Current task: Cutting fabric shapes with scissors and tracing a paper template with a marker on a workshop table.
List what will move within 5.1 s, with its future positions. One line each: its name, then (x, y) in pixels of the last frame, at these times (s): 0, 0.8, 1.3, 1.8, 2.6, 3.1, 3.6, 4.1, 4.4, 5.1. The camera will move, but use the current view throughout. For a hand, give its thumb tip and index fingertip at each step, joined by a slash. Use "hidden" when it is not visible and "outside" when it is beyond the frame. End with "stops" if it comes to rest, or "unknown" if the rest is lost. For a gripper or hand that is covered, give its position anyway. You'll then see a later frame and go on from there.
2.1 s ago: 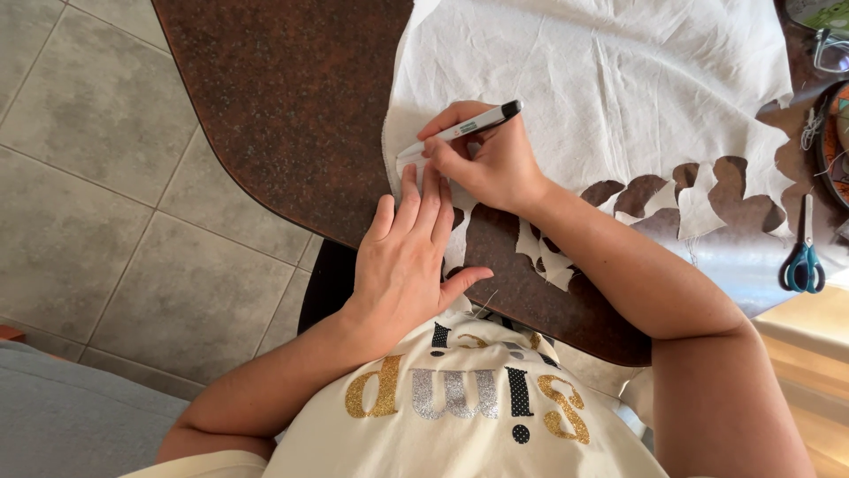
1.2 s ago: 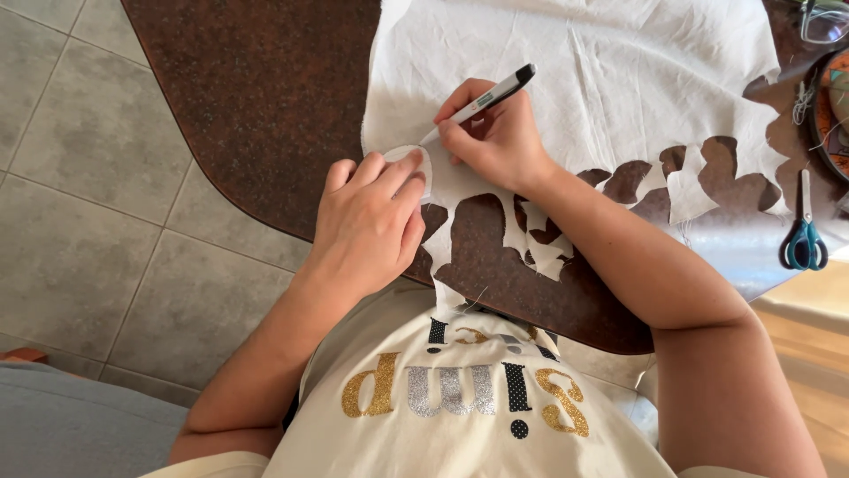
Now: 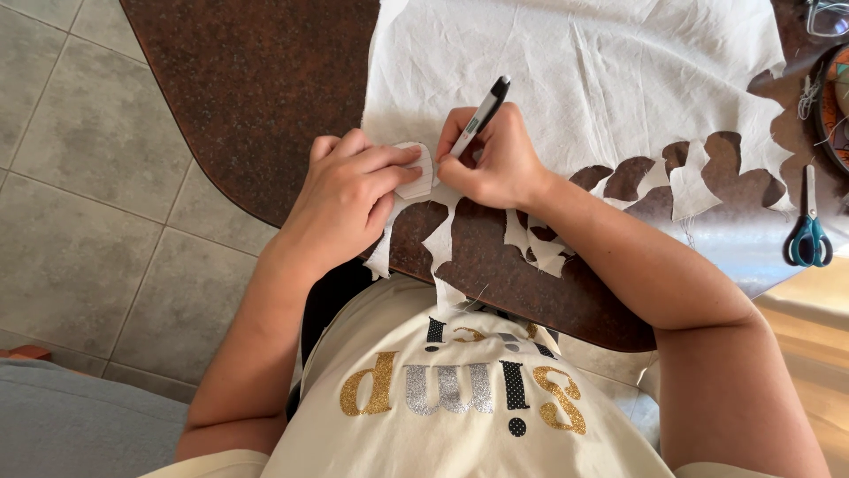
white marker with black cap: (475, 125) (448, 156) (492, 185) (498, 186) (581, 100) (476, 113) (476, 118) (476, 121) (475, 127) (482, 130)
small white paper template: (410, 170) (410, 170) (431, 152) (444, 161) stops
white fabric with cut-out edge: (572, 90) (572, 90) (572, 90) (558, 93) stops
left hand: (391, 183)/(415, 185) (387, 181)/(407, 191) (392, 214)/(374, 130) (371, 208)/(349, 117) (467, 222)/(449, 179) (472, 231)/(448, 179) (468, 226)/(445, 180) (454, 218)/(450, 185) (447, 223)/(451, 186) (409, 209)/(432, 166)
right hand: (440, 158)/(440, 162) (415, 182)/(416, 178) (472, 172)/(444, 161) (487, 186)/(455, 176) (535, 116)/(518, 106) (447, 136)/(440, 124) (442, 140)/(436, 131) (444, 143)/(434, 142) (446, 147)/(435, 146) (457, 156)/(443, 162)

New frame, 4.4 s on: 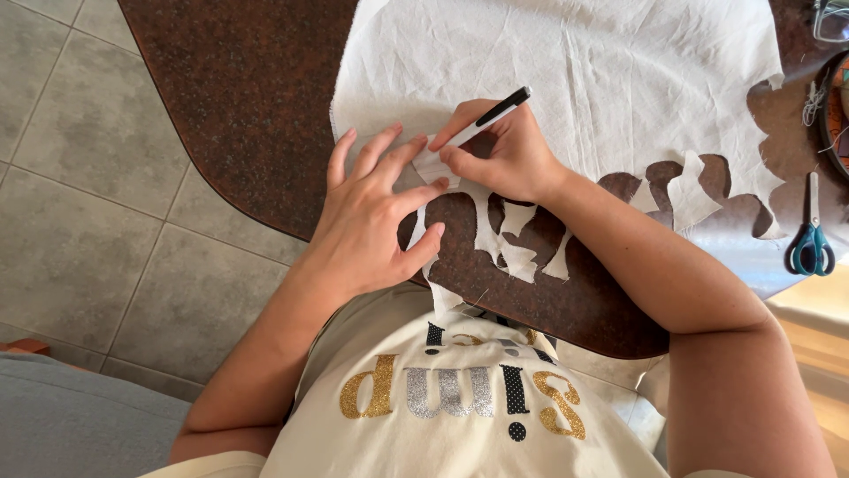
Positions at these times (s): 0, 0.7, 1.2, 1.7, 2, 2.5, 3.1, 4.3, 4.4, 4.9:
white marker with black cap: (474, 127) (481, 130) (493, 124) (480, 108) (484, 108) (510, 99) (529, 91) (531, 129) (531, 131) (522, 154)
left hand: (443, 224)/(448, 187) (405, 209)/(429, 166) (410, 212)/(438, 166) (421, 221)/(437, 163) (436, 218)/(437, 166) (436, 222)/(457, 160) (438, 218)/(458, 160) stops
right hand: (444, 147)/(433, 146) (455, 157)/(441, 162) (465, 153)/(455, 157) (448, 122)/(438, 124) (455, 120)/(445, 123) (484, 114)/(469, 120) (496, 108)/(486, 105) (502, 138)/(487, 142) (500, 141)/(486, 147) (492, 169)/(478, 171)

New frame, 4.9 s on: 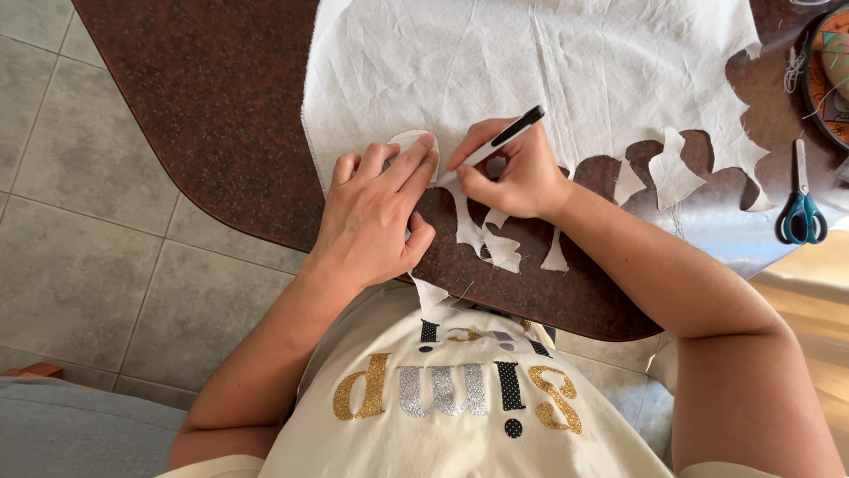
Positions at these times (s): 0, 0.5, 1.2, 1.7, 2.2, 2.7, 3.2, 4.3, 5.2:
white marker with black cap: (492, 146) (516, 152) (510, 168) (502, 173) (507, 172) (486, 94) (478, 104) (476, 118) (485, 116)
small white paper template: (414, 157) (462, 132) (453, 153) (445, 150) stops
white fabric with cut-out edge: (528, 84) (528, 84) (509, 78) (506, 84) stops
left hand: (415, 215)/(434, 154) (399, 221)/(350, 133) (418, 219)/(408, 169) (461, 229)/(448, 178) (466, 222)/(445, 173) (495, 230)/(454, 153) (494, 224)/(450, 163) (482, 212)/(455, 155) (434, 235)/(439, 183)
right hand: (464, 163)/(450, 167) (493, 152)/(471, 147) (488, 166)/(467, 161) (480, 171)/(462, 170) (489, 169)/(470, 165) (457, 113)/(452, 109) (446, 119)/(439, 120) (447, 139)/(436, 142) (452, 145)/(443, 152)

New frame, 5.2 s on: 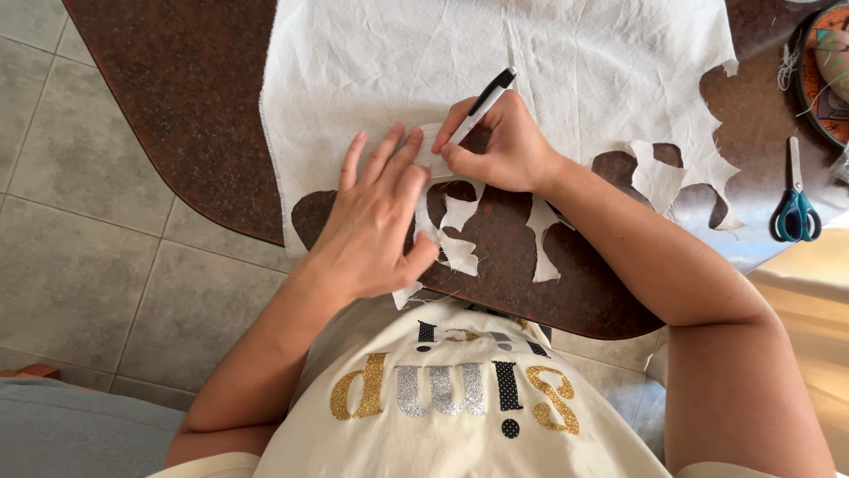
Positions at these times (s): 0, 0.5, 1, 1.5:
white marker with black cap: (476, 114) (480, 113) (476, 89) (497, 87)
left hand: (426, 235)/(430, 182) (424, 228)/(442, 165) (443, 228)/(439, 176) (456, 219)/(450, 153)
right hand: (444, 144)/(435, 151) (448, 146)/(446, 150) (444, 105)/(439, 108) (468, 101)/(458, 107)

